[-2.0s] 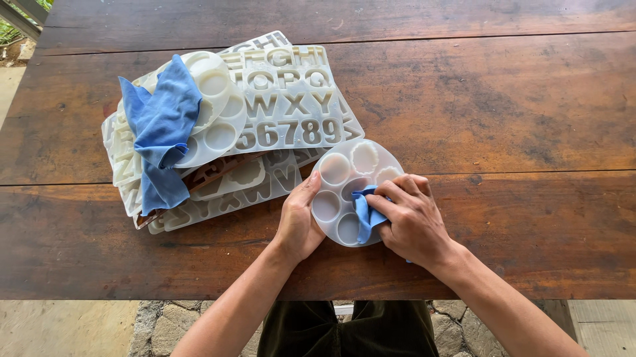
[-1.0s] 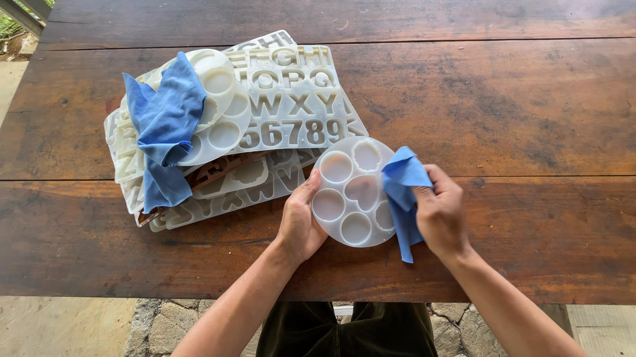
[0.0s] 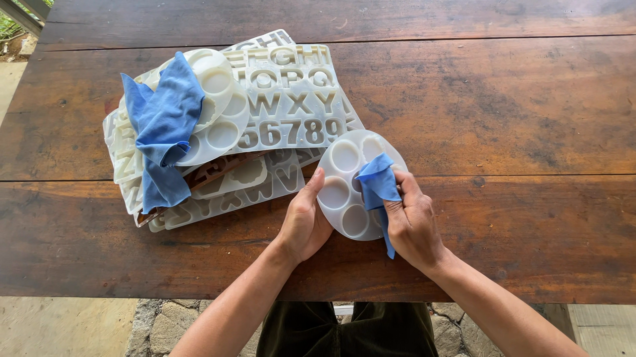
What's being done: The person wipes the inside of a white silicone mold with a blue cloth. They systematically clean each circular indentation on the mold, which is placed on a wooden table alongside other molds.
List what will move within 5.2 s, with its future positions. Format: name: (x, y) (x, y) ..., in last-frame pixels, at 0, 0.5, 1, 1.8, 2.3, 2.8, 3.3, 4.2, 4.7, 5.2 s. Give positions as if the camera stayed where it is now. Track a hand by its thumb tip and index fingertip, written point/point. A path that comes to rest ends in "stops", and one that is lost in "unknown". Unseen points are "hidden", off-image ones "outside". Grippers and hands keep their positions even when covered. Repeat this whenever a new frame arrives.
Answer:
blue cloth: (379, 190) (376, 193) (374, 192) (377, 195) (369, 196) (369, 199) (364, 193) (361, 202) (352, 209) (354, 206)
left hand: (321, 167)/(351, 166) (320, 168)/(347, 162) (323, 170)/(353, 167) (318, 166)/(342, 169) stops
right hand: (385, 179)/(375, 181) (386, 181)/(378, 179) (381, 183)/(372, 181) (386, 197)/(384, 189) (381, 199)/(377, 190) (381, 200)/(377, 195) (378, 196)/(374, 177) (360, 216)/(368, 178) (344, 253)/(353, 177) (348, 210)/(356, 174)

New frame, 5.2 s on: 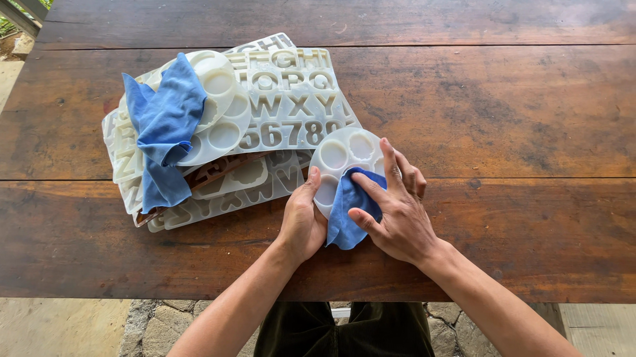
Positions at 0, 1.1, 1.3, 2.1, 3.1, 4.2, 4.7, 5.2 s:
blue cloth: (355, 206) (354, 208) (354, 207) (360, 200) (366, 208) (362, 219) (364, 206) (367, 209)
left hand: (316, 163)/(338, 171) (314, 163)/(337, 169) (314, 162)/(338, 168) (313, 168)/(338, 168) (298, 166)/(341, 155) (313, 176)/(340, 164) (318, 181)/(340, 167) (320, 181)/(346, 171)
right hand: (349, 211)/(356, 175) (345, 216)/(357, 182) (339, 226)/(350, 174) (341, 224)/(367, 168) (345, 242)/(357, 185) (341, 242)/(352, 190) (333, 232)/(361, 169) (338, 238)/(360, 171)

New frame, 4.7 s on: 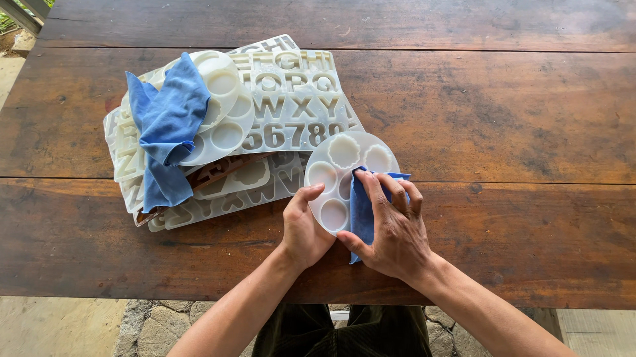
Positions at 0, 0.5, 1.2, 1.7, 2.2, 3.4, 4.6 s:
right hand: (335, 234)/(364, 172) (340, 240)/(363, 174) (342, 250)/(348, 196) (343, 241)/(352, 196) (348, 245)/(358, 199) (340, 244)/(367, 180) (348, 232)/(365, 178)

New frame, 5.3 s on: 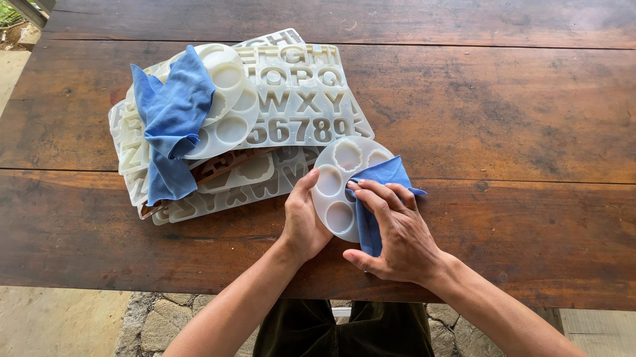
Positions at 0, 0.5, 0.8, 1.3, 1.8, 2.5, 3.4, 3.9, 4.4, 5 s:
blue cloth: (377, 201) (379, 207) (381, 209) (380, 214) (380, 206) (386, 216) (380, 212) (376, 218) (378, 220) (371, 213)
right hand: (343, 255)/(356, 190) (351, 240)/(363, 195) (360, 228)/(375, 189) (358, 232)/(370, 191) (353, 230)/(377, 177) (371, 219)/(375, 183) (362, 216)/(367, 179) (354, 228)/(365, 191) (361, 231)/(366, 196) (342, 231)/(347, 184)

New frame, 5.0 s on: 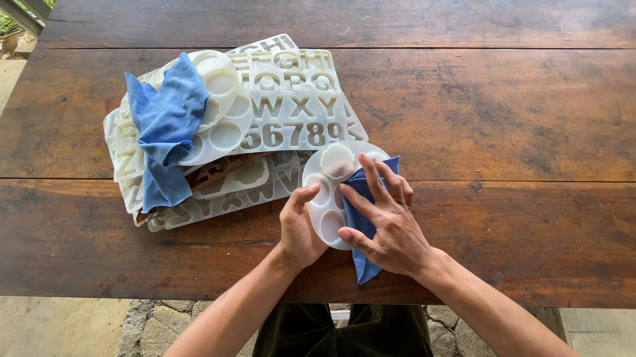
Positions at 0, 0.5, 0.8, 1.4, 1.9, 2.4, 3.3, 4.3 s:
round white silicone mold: (350, 194) (351, 193) (350, 193) (346, 190) (340, 180) (349, 172) (356, 169) (359, 165)
blue cloth: (366, 215) (372, 216) (373, 216) (380, 208) (392, 229) (387, 240) (367, 227) (365, 226)
left hand: (315, 177)/(346, 161) (314, 180)/(345, 168) (313, 181)/(342, 161) (310, 178)/(339, 167) (298, 173)/(324, 157) (339, 187)/(352, 161) (335, 182)/(364, 172) (337, 187)/(353, 179)
right hand: (337, 234)/(341, 187) (348, 228)/(347, 196) (351, 226)/(354, 199) (373, 203)/(364, 193) (380, 206)/(371, 203) (370, 209)/(360, 200) (367, 205)/(371, 205) (360, 218)/(372, 209)

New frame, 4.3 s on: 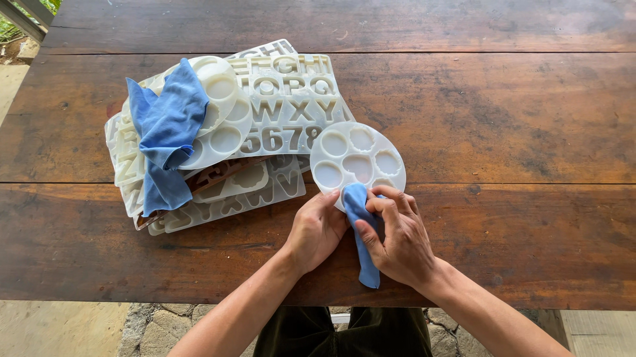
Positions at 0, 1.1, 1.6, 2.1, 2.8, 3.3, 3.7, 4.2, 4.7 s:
blue cloth: (364, 229) (369, 222) (364, 220) (361, 230) (383, 216) (355, 202) (358, 206) (370, 196) (362, 206)
left hand: (336, 190)/(352, 182) (326, 183)/(347, 181) (332, 185)/(354, 186) (328, 188)/(344, 193) (331, 184)/(351, 184) (331, 185)/(351, 187) stops
right hand: (359, 221)/(371, 211) (383, 214)/(368, 216) (372, 221)/(364, 212) (357, 229)/(355, 225) (384, 202)/(377, 198) (348, 214)/(341, 204) (354, 221)/(352, 217) (365, 213)/(358, 200) (356, 223)/(352, 216)

